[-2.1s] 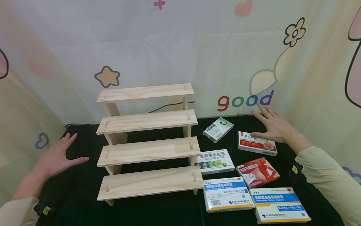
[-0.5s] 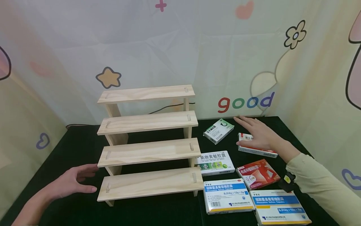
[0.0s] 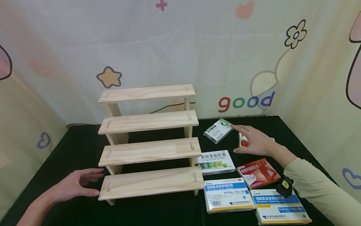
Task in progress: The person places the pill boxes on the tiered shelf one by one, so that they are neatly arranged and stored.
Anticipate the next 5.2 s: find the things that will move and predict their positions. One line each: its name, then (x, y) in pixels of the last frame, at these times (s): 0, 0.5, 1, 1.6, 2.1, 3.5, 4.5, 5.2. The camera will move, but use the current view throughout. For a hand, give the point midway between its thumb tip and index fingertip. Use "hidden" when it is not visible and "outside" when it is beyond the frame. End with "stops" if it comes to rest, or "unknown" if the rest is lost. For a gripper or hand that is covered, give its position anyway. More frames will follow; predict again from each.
white pill box with green picture strip: (215, 162) (215, 162) (215, 162) (215, 162) (215, 162) (224, 141) (228, 116) (219, 101)
right hand: (231, 135) (228, 144) (224, 152) (222, 156) (221, 157) (233, 138) (238, 116) (230, 103)

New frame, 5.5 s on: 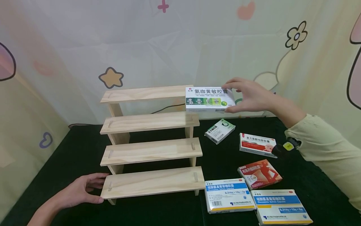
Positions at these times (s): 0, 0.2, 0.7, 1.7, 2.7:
white pill box with green picture strip: (210, 99) (206, 99) (192, 94) (165, 90) (140, 91)
right hand: (223, 101) (217, 100) (206, 96) (180, 93) (158, 94)

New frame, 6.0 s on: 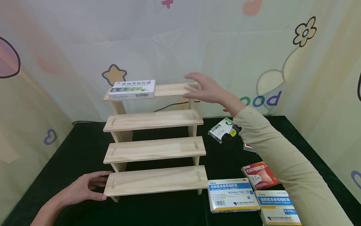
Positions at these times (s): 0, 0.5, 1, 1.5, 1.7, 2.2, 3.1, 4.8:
right hand: (186, 88) (199, 93) (213, 99) (224, 106) (225, 110) (225, 116) (228, 123) (228, 124)

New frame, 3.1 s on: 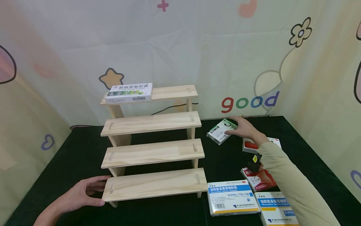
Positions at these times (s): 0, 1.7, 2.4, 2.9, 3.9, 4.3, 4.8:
white pill box with green end and ring logo: (222, 131) (222, 131) (223, 130) (223, 130) (225, 118) (227, 111) (229, 101)
right hand: (226, 124) (226, 125) (229, 122) (230, 121) (236, 111) (239, 106) (241, 99)

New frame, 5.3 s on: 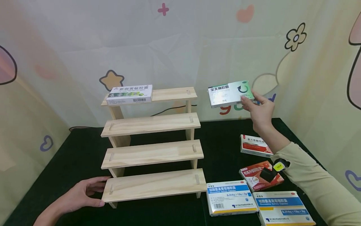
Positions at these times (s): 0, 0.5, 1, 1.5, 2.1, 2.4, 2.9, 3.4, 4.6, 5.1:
white pill box with green end and ring logo: (230, 94) (226, 85) (208, 85) (194, 85) (182, 88) (180, 89) (177, 91) stops
right hand: (243, 93) (240, 86) (223, 86) (209, 86) (198, 88) (195, 88) (192, 90) (191, 90) (199, 92) (209, 99)

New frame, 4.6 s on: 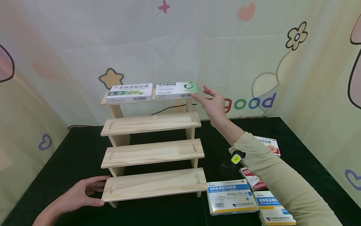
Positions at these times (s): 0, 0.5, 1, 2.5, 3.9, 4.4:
right hand: (199, 91) (209, 98) (226, 108) (256, 130) (260, 142) (259, 144)

